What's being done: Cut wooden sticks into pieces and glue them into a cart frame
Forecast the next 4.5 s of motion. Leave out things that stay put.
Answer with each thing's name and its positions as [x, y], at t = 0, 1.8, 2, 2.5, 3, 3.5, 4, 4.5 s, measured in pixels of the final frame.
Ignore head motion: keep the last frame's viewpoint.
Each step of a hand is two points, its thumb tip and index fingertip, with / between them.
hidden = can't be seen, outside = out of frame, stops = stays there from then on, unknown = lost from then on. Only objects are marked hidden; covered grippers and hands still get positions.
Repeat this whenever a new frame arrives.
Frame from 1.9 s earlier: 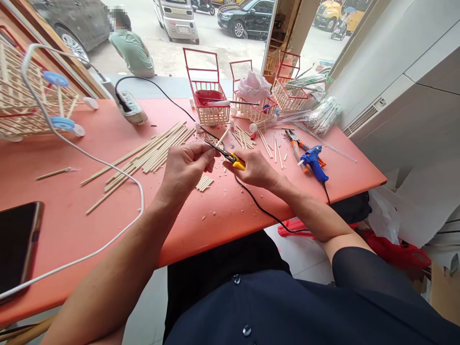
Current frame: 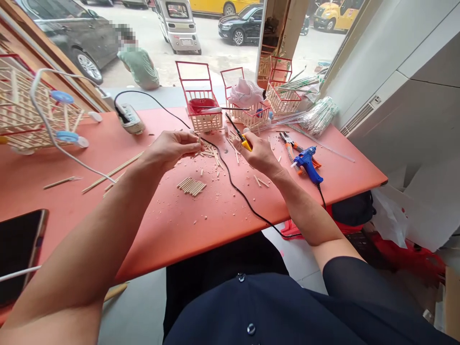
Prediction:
yellow-handled wire cutter: [241, 138] [223, 153] [224, 149] [228, 143] [228, 143] [225, 149] [229, 143] [232, 142]
short wooden stick: [200, 144] hidden [216, 167] [218, 167] [216, 163] [216, 166] [220, 168] [220, 167]
right hand: [225, 137]/[245, 147] [214, 164]/[218, 160] [216, 164]/[220, 160] [207, 161]/[221, 157] [208, 155]/[218, 156] [212, 166]/[218, 157] [211, 162]/[221, 154] [209, 160]/[220, 154]

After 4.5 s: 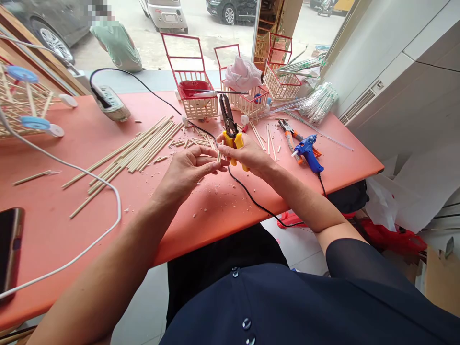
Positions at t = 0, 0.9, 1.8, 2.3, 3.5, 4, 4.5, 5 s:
yellow-handled wire cutter: [231, 129] [226, 145] [222, 151] stops
short wooden stick: [219, 156] [199, 140] [204, 147] [203, 145] [201, 143] [201, 142] stops
left hand: [230, 161]/[218, 158] [208, 143]/[200, 144] [212, 151]/[207, 150] [213, 151]/[205, 149] [209, 145]/[200, 147] [204, 146]/[203, 150] [202, 147]/[202, 156] [206, 140]/[202, 149]
right hand: [206, 149]/[218, 143] [211, 155]/[227, 156] [208, 160]/[227, 162] [206, 160]/[232, 161] [201, 156]/[223, 163] stops

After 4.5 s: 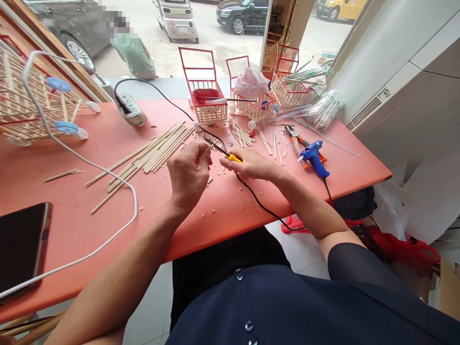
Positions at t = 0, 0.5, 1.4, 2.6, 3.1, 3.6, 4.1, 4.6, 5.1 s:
short wooden stick: [210, 148] [210, 145] [210, 146] [208, 156] [209, 157] [211, 156] [211, 155] [212, 152] [212, 151]
left hand: [212, 151]/[212, 160] [216, 145]/[212, 153] [216, 147]/[212, 153] [215, 145]/[214, 158] [216, 150]/[217, 159] [219, 151]/[217, 160] [221, 152]/[217, 162] [223, 149]/[217, 160] [219, 150]/[216, 159]
right hand: [210, 161]/[230, 168] [210, 160]/[230, 167] [213, 161]/[235, 165] [218, 165]/[237, 167] [221, 168]/[237, 169] stops

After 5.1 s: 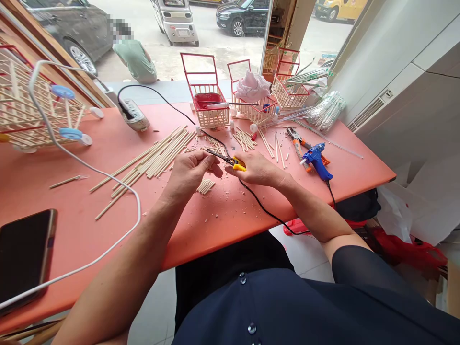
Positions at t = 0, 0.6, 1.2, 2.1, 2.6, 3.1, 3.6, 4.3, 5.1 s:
yellow-handled wire cutter: [231, 162] [233, 157] [238, 143] [240, 139] [241, 137] [244, 135] [238, 142] [238, 152] [234, 162]
short wooden stick: [215, 155] [214, 152] [225, 158] [229, 163] [230, 160] [231, 161] [228, 160] [213, 149] [215, 157]
left hand: [222, 155]/[219, 164] [221, 152]/[219, 161] [238, 157]/[233, 170] [240, 165]/[234, 168] [242, 161]/[234, 163] [240, 169]/[236, 168] [239, 163]/[227, 161] [224, 156]/[215, 153] [225, 160]/[219, 159]
right hand: [224, 169]/[234, 169] [217, 165]/[235, 168] [224, 157]/[229, 152] [222, 154]/[232, 150] [217, 151]/[231, 148] [220, 150]/[231, 147] [221, 157]/[227, 151] [223, 161]/[235, 163] [222, 171]/[238, 170]

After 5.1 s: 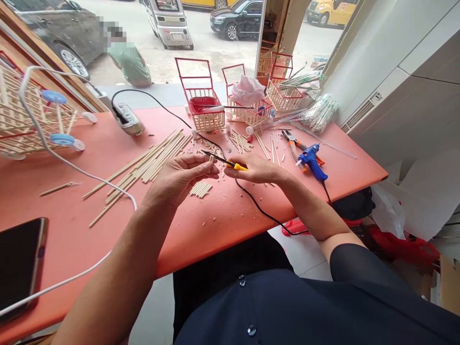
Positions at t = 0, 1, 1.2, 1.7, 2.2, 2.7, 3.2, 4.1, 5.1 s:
left hand: [221, 163]/[215, 162] [219, 165]/[214, 164] [220, 164]/[214, 163] [218, 161]/[213, 162] [215, 157]/[213, 161] [208, 156]/[213, 162] [208, 156]/[210, 164] [218, 157]/[213, 162] [215, 158]/[215, 160]

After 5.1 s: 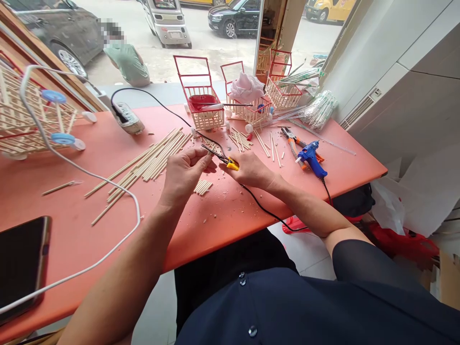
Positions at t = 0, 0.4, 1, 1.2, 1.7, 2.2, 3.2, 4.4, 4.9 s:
yellow-handled wire cutter: [226, 161] [225, 159] [225, 159] [224, 160] [227, 147] [232, 150] [239, 137] [245, 133] [231, 143]
short wooden stick: [212, 155] [210, 152] [207, 150] [207, 150] [201, 146] [186, 181] [187, 182] [187, 182] hidden
short wooden stick: hidden hidden hidden hidden hidden hidden hidden [211, 138] [222, 157]
left hand: [215, 155]/[215, 158] [212, 156]/[212, 159] [209, 156]/[212, 158] [209, 157]/[212, 159] [209, 149]/[204, 156] [186, 176]/[182, 180] [176, 138]/[175, 139] [210, 144]/[209, 146] [234, 161]/[226, 162]
right hand: [218, 167]/[229, 170] [212, 167]/[231, 171] [210, 166]/[229, 169] [211, 167]/[230, 170] [213, 151]/[231, 164] [216, 149]/[235, 162] [225, 134]/[235, 150] [225, 132]/[236, 144] [215, 153]/[226, 154]

